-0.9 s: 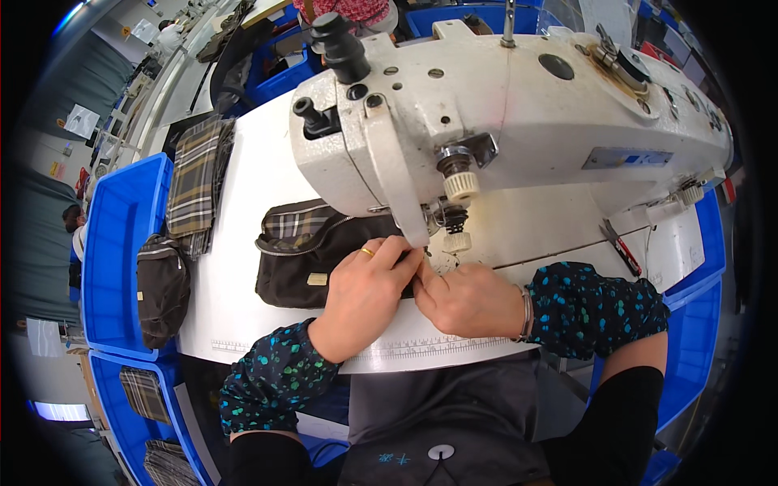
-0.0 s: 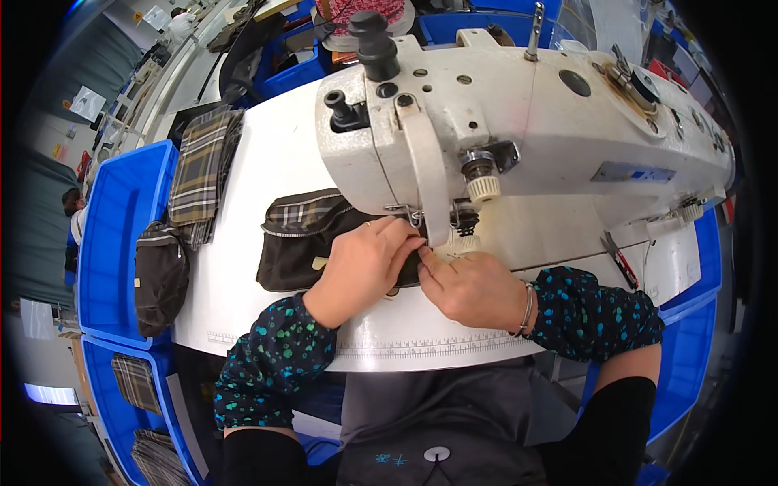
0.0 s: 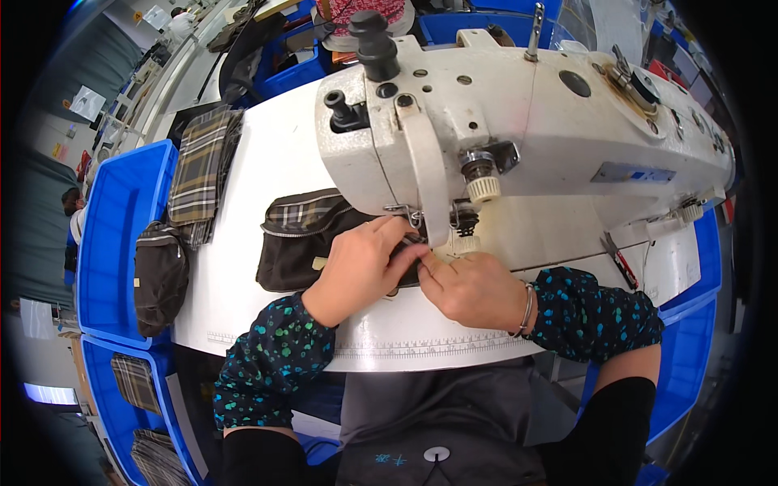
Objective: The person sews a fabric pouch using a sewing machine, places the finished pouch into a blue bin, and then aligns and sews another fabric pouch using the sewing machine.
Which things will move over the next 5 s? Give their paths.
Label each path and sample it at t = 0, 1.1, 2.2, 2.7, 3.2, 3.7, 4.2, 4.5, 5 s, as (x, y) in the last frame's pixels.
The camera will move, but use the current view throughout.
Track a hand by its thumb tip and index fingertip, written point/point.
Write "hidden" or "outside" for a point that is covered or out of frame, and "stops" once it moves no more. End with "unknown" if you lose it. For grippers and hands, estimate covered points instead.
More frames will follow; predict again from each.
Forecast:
dark fabric pouch with plaid trim: (326, 243) (330, 236) (325, 237) (325, 226) (325, 222) (322, 220) (360, 296) (367, 304) (372, 311)
left hand: (407, 255)/(414, 231) (404, 259)/(421, 235) (396, 266)/(418, 243) (402, 251)/(409, 230) (403, 248)/(410, 230) (398, 248)/(409, 226) (391, 261)/(394, 245) (378, 258)/(393, 233) (398, 269)/(408, 248)
right hand: (440, 289)/(431, 270) (438, 282)/(431, 268) (434, 289)/(424, 270) (433, 274)/(416, 247) (434, 273)/(417, 245) (431, 271)/(417, 246) (424, 287)/(415, 272) (416, 307)/(419, 296) (425, 307)/(419, 290)

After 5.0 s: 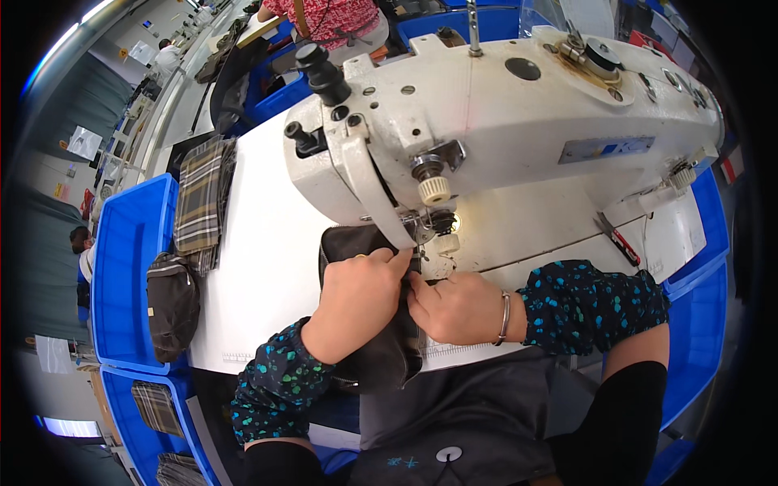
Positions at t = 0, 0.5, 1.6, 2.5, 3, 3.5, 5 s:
dark fabric pouch with plaid trim: (374, 318) (385, 321) (372, 284) (368, 250) (366, 242) (363, 241) (349, 234)
left hand: (395, 275)/(403, 254) (414, 270)/(411, 261) (413, 316)/(421, 298) (403, 254)/(403, 246) (403, 301)/(401, 269) (381, 295)/(396, 267) (390, 276)/(407, 254)
right hand: (427, 309)/(418, 294) (438, 299)/(435, 281) (440, 365)/(438, 345) (432, 297)/(436, 286) (428, 305)/(421, 291) (420, 314)/(411, 296) (436, 302)/(442, 298)

